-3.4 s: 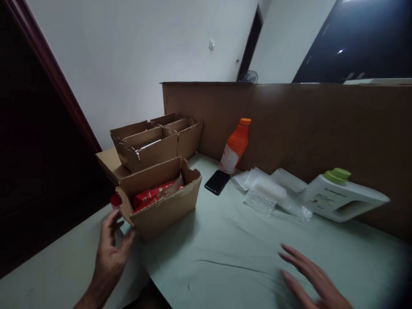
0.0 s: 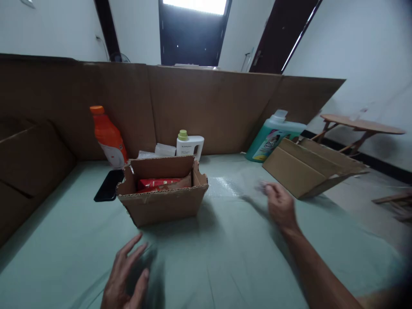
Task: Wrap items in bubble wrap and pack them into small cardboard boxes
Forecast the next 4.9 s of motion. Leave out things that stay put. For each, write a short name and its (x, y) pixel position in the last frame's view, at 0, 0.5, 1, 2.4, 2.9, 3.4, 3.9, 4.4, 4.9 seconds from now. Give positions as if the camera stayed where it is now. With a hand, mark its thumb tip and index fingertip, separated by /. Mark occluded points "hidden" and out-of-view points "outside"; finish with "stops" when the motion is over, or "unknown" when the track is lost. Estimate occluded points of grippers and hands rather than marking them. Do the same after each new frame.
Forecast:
bubble wrap strip: (235, 186) (229, 209) (218, 256) (185, 243) (169, 260) outside (155, 275) (156, 264) (156, 265)
left hand: (142, 265)/(146, 243) outside/(276, 254) (158, 283)/(160, 268) (145, 263)/(156, 254) (117, 282)/(127, 259) outside (132, 281)/(131, 288) (132, 296)/(137, 255) (138, 289)/(146, 262)

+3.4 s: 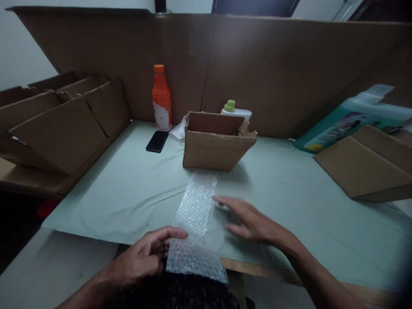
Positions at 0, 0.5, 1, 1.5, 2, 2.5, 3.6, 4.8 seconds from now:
cardboard box with red packets: (216, 144) (216, 144) (216, 144) (216, 144) (216, 144) (216, 144) (210, 177) (207, 169)
bubble wrap strip: (195, 221) (196, 208) (199, 201) (198, 203) (197, 206) (201, 219) hidden (186, 173)
left hand: (170, 268)/(187, 237) (178, 208)/(177, 212) (181, 213)/(185, 191) (183, 213)/(189, 200) (186, 207)/(190, 197) (199, 217)/(194, 190) (173, 188)/(185, 183) (166, 191)/(153, 169)
right hand: (222, 224)/(209, 199) (209, 215)/(210, 196) (199, 228)/(192, 227) (202, 227)/(196, 218) (201, 226)/(195, 214) (206, 227)/(202, 206) unknown

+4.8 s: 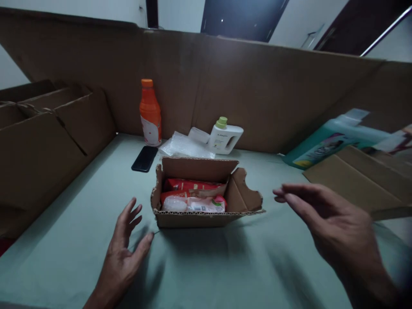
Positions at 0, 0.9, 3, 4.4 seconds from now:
cardboard box with red packets: (200, 199) (197, 213) hidden hidden
cardboard box with white carton: (39, 161) (39, 161) (39, 161) (153, 234)
left hand: (149, 231)/(133, 202) (164, 233)/(157, 207) (195, 283)/(201, 266) (119, 255)/(114, 221)
right hand: (272, 195)/(269, 188) (228, 249)/(232, 212) (206, 238)/(200, 228) (199, 260)/(196, 216)

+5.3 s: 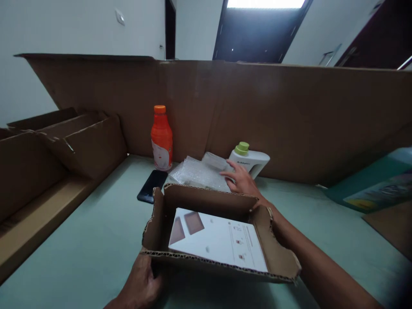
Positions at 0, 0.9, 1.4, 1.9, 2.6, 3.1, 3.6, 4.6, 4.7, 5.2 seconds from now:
cardboard box with white carton: (216, 240) (199, 242) (221, 215) (222, 204) stops
bubble wrap strip: (217, 163) outside outside outside hidden hidden hidden hidden hidden hidden
left hand: (171, 260)/(173, 250) (164, 265)/(160, 242) (185, 231)/(183, 210) (172, 297)/(177, 263) outside/(216, 280) outside/(198, 296) outside outside outside outside
right hand: (227, 178)/(219, 175) outside (241, 241)/(238, 223) outside/(299, 284) outside (220, 306)/(217, 277) outside outside outside outside

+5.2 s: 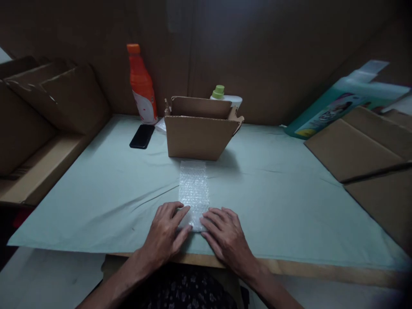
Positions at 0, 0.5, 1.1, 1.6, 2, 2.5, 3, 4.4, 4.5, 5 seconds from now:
cardboard box with white carton: (200, 131) (200, 131) (200, 131) (200, 131) (200, 131) (208, 138) (201, 164) (197, 160) (197, 160) (226, 170)
bubble wrap strip: (194, 197) (189, 203) (186, 202) (193, 226) (234, 193) (276, 197) (212, 127) (165, 152) (165, 152) (191, 157)
left hand: (185, 224)/(190, 209) (180, 220)/(186, 206) (177, 212)/(168, 189) (187, 224)/(178, 190) (184, 168)/(180, 136) (173, 147)/(178, 148) (158, 173)/(164, 163) (155, 180)/(128, 154) (154, 184)/(130, 159) (193, 189)/(183, 165)
right hand: (206, 229)/(201, 222) (203, 227)/(197, 219) (197, 216)/(190, 207) (198, 234)/(196, 202) (231, 198)/(227, 193) (274, 198)/(279, 189) (220, 124)/(199, 120) (266, 130)/(253, 125) (280, 165)/(273, 155) (244, 192)/(246, 177)

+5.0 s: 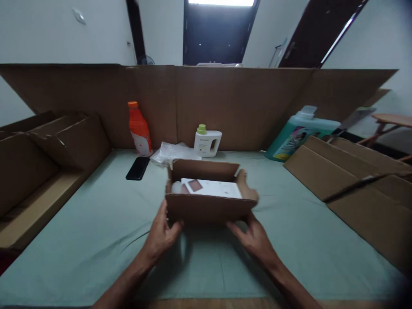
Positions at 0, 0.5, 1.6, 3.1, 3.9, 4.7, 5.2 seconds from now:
cardboard box with white carton: (207, 197) (210, 199) (212, 188) (252, 189) (311, 168) hidden hidden
bubble wrap strip: (178, 187) (215, 220) (238, 187) hidden hidden hidden hidden
left hand: (181, 218)/(172, 194) (174, 262)/(180, 245) (186, 192)/(182, 176) (207, 215)/(196, 190) (207, 231)/(214, 215) (96, 172)/(95, 156) (51, 146)/(56, 149)
right hand: (227, 218)/(229, 203) (220, 181)/(218, 171) (227, 225)/(233, 205) (267, 215)/(289, 193) (311, 195)/(333, 193) (174, 215)/(168, 211) (175, 214)/(168, 209)

